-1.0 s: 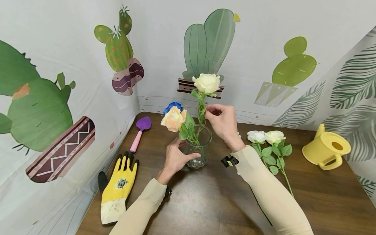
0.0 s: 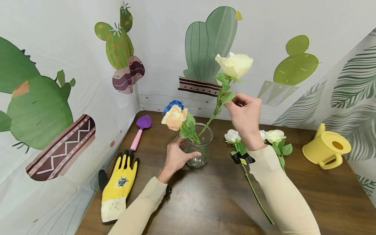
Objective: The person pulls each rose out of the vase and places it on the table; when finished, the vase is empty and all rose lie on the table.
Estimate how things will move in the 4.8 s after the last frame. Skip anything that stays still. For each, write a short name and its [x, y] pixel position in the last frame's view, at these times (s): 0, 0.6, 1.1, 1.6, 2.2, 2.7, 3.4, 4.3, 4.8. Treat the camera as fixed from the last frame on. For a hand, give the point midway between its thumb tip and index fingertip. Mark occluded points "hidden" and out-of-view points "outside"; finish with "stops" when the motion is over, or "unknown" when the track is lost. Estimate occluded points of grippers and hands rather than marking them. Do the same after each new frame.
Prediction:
cream rose: [222, 95] [238, 93] [255, 90] [284, 94] [271, 120] [262, 142] [255, 151] stops
right hand: [223, 99] [239, 92] [259, 86] [291, 92] [272, 117] [264, 137] [257, 149] [258, 150] [256, 142]

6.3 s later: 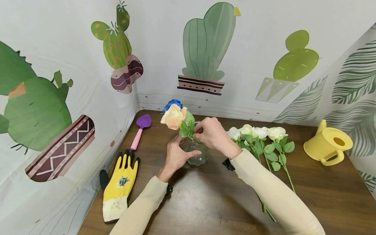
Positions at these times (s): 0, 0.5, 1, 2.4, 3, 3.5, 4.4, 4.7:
peach rose: [187, 129] [186, 126] [187, 126] [192, 114] [205, 98] [227, 82] [228, 134] [223, 145]
right hand: [194, 136] [191, 137] [192, 137] [194, 124] [203, 107] [222, 95] [227, 141] [224, 151]

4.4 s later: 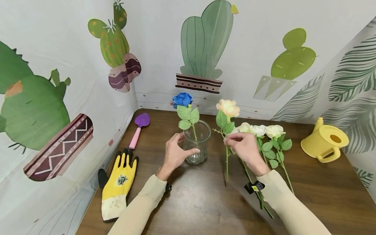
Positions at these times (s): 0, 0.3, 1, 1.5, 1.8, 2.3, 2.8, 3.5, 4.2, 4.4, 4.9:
peach rose: [226, 133] [221, 143] [222, 151] stops
blue rose: [189, 117] [189, 117] [189, 117] [189, 117] [189, 117] [189, 117] [189, 117] [187, 119] [192, 110] [197, 107] [212, 100]
right hand: [226, 139] [222, 150] [223, 156] [224, 146] [221, 137] [208, 127] [195, 130] [194, 126] [198, 115] [201, 111] [212, 101]

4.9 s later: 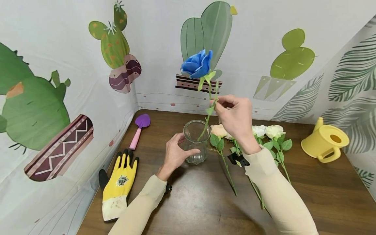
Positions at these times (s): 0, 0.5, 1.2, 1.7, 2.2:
blue rose: [211, 100] [232, 94] [228, 127] [216, 143] [214, 150]
right hand: [212, 101] [233, 96] [231, 124] [220, 143] [217, 148]

